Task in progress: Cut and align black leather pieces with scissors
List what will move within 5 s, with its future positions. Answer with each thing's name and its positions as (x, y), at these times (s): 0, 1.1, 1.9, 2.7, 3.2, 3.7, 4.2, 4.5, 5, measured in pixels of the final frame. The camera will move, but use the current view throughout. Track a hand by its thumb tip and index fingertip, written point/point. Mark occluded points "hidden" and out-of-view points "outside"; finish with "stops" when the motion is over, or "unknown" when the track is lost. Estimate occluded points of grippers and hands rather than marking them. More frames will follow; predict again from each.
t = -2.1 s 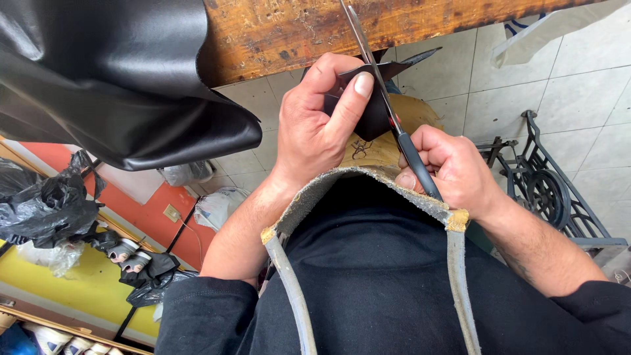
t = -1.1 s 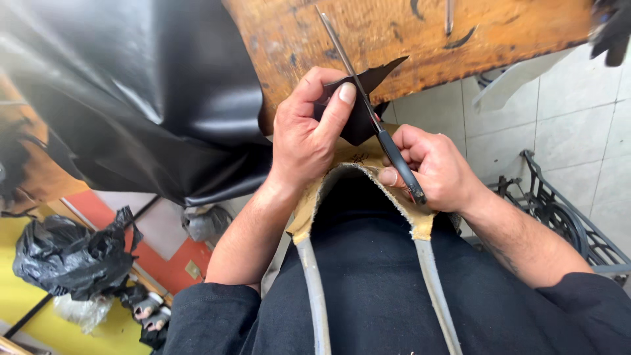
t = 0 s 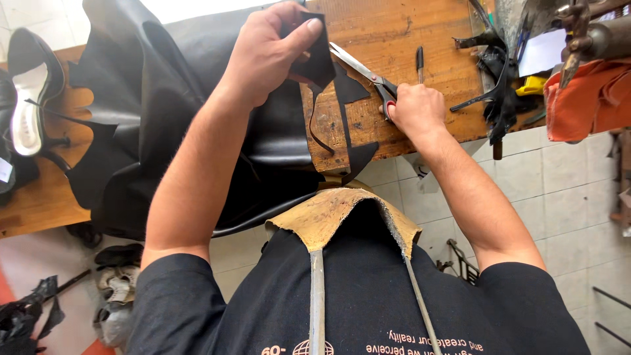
smooth black leather piece with two straps: (315, 54) (339, 127) (361, 148) (370, 166) (363, 217) (375, 211) (364, 187) (360, 166) (364, 144)
right hand: (392, 103)/(407, 102) (353, 120)/(343, 101) (381, 146)/(387, 116) (428, 158)/(422, 146) (399, 197)/(404, 187) (424, 194)/(420, 190) (426, 178)/(421, 176) (424, 158)/(426, 148) (413, 135)/(412, 139)

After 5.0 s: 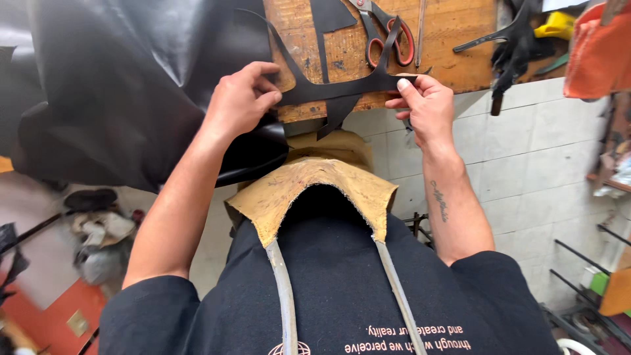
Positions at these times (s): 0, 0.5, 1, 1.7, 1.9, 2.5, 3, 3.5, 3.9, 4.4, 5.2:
smooth black leather piece with two straps: (340, 90) (374, 64) (380, 54) (357, 71) (355, 76) (367, 70) (339, 31) (249, 14) (214, 1) (252, 28) (299, 32)
left hand: (275, 95)/(278, 69) (281, 103)/(268, 86) (266, 91)/(263, 86) (273, 103)/(272, 97) (270, 97)/(264, 91) (300, 72)/(290, 77) (307, 75)/(307, 74) (312, 89)/(310, 95) (305, 89)/(308, 97) (258, 66)/(263, 65) (270, 72)/(266, 58)
right hand: (400, 81)/(399, 87) (404, 79)/(400, 72) (408, 63)/(405, 58) (538, 259)/(515, 262) (545, 278)/(531, 271) (473, 231)/(508, 210) (319, 55)/(311, 57) (285, 29)/(290, 29) outside/(285, 13) (331, 96)/(346, 71) (370, 86)/(377, 80)

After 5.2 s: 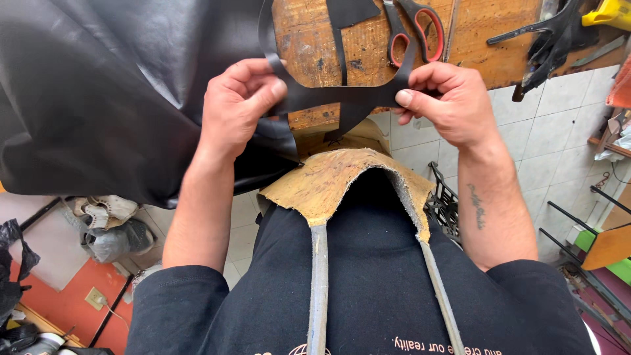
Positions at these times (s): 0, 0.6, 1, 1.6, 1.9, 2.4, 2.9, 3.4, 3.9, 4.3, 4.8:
scissors with red and black handles: (406, 15) (406, 15) (406, 15) (406, 15) (406, 15) (406, 15) (406, 15) (406, 15) (406, 15) (406, 15) outside
smooth black leather piece with two straps: (343, 96) (360, 110) (387, 114) (382, 98) (401, 97) (373, 97) (384, 100) (364, 160) stops
worn stitched black leather strap piece: (554, 25) (554, 25) (554, 25) (554, 25) (554, 25) (558, 21) (533, 22) (432, 72) (371, 60) outside (355, 8)
left hand: (283, 86)/(277, 66) (292, 118)/(264, 53) (298, 118)/(269, 45) (290, 115)/(288, 77) (287, 104)/(291, 86) (278, 98)/(283, 75) (292, 97)/(288, 66) (411, 111)/(408, 67) (307, 78)/(296, 93) outside/(304, 4) (304, 1)/(303, 10)
right hand: (397, 97)/(406, 90) (416, 89)/(421, 78) (443, 82)/(434, 76) (428, 87)/(430, 79) (437, 92)/(439, 85) (553, 29)/(585, 14) (540, 10)/outside (432, 85)/(444, 74) (488, 21)/(477, 20) outside (372, 72)/outside

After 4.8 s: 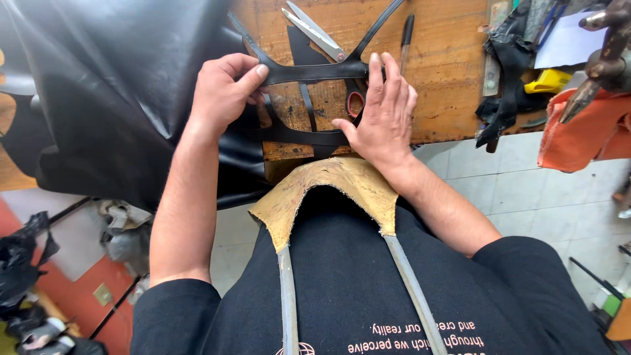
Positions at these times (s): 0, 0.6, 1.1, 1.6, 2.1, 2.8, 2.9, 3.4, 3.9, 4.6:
scissors with red and black handles: (340, 57) (458, 63) (464, 58) stops
smooth black leather piece with two straps: (311, 138) (311, 138) (311, 138) (317, 138) (316, 143) (328, 100) (335, 79) (328, 68) (324, 67) (324, 72)
worn stitched black leather strap piece: (314, 72) (324, 63) stops
left hand: (265, 68)/(265, 74) (280, 67)/(275, 68) (282, 68)/(274, 56) (280, 127)/(263, 113) (283, 141)/(270, 137) (280, 110)/(254, 58) (274, 85)/(250, 35) (271, 72)/(261, 46) (265, 66)/(258, 56) (265, 68)/(266, 60)
right hand: (333, 120)/(378, 57) (442, 115)/(484, 72) (398, 99)/(397, 77) (370, 127)/(385, 112) (357, 140)/(366, 135) (398, 97)/(395, 85) (402, 73)/(398, 60) (383, 57)/(388, 47) (380, 52)/(385, 48) (377, 54)/(383, 50)

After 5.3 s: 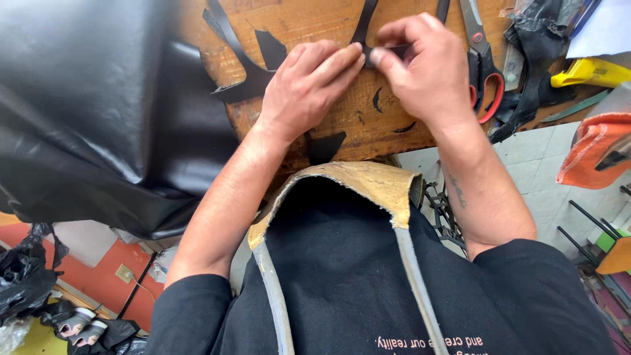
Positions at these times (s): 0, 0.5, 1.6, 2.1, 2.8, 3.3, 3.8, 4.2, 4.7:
smooth black leather piece with two straps: (281, 79) (285, 69) (271, 76) (312, 128) (308, 228) (316, 116) (314, 76) (310, 79) (311, 80)
left hand: (343, 66)/(361, 54) (342, 65)/(359, 56) (347, 63)/(356, 57) (343, 143)/(314, 107) (262, 278)/(263, 251) (262, 141)/(255, 106) (256, 98)/(228, 49) (232, 109)/(202, 64) (225, 98)/(203, 74)
right hand: (374, 50)/(381, 36) outside unknown

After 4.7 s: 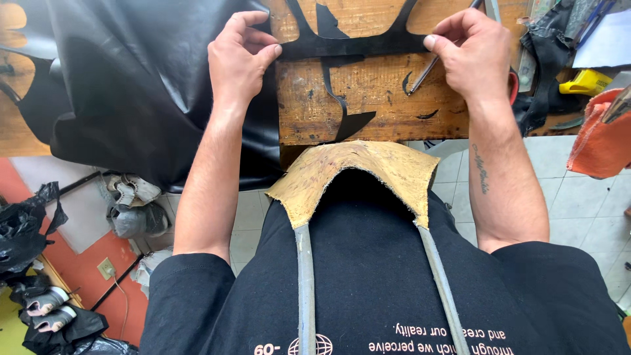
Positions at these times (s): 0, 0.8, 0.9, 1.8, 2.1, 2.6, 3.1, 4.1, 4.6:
smooth black leather piece with two straps: (353, 46) (352, 45) (352, 45) (358, 41) (358, 40) (352, 39) (340, 42) (330, 45) (330, 46)
left hand: (278, 49)/(266, 22) (279, 49)/(272, 31) (279, 49)/(273, 31) (349, 43)/(347, 37) (346, 42)/(344, 36) (329, 40)/(332, 41) (304, 43)/(305, 48) (285, 50)/(286, 60) (291, 53)/(291, 49)
right hand: (426, 37)/(434, 34) (426, 33)/(433, 33) (426, 34)/(432, 34) (370, 43)/(371, 38) (371, 39)/(372, 38) (373, 36)/(372, 39) (368, 40)/(373, 42) (372, 40)/(374, 45) (368, 40)/(367, 44)

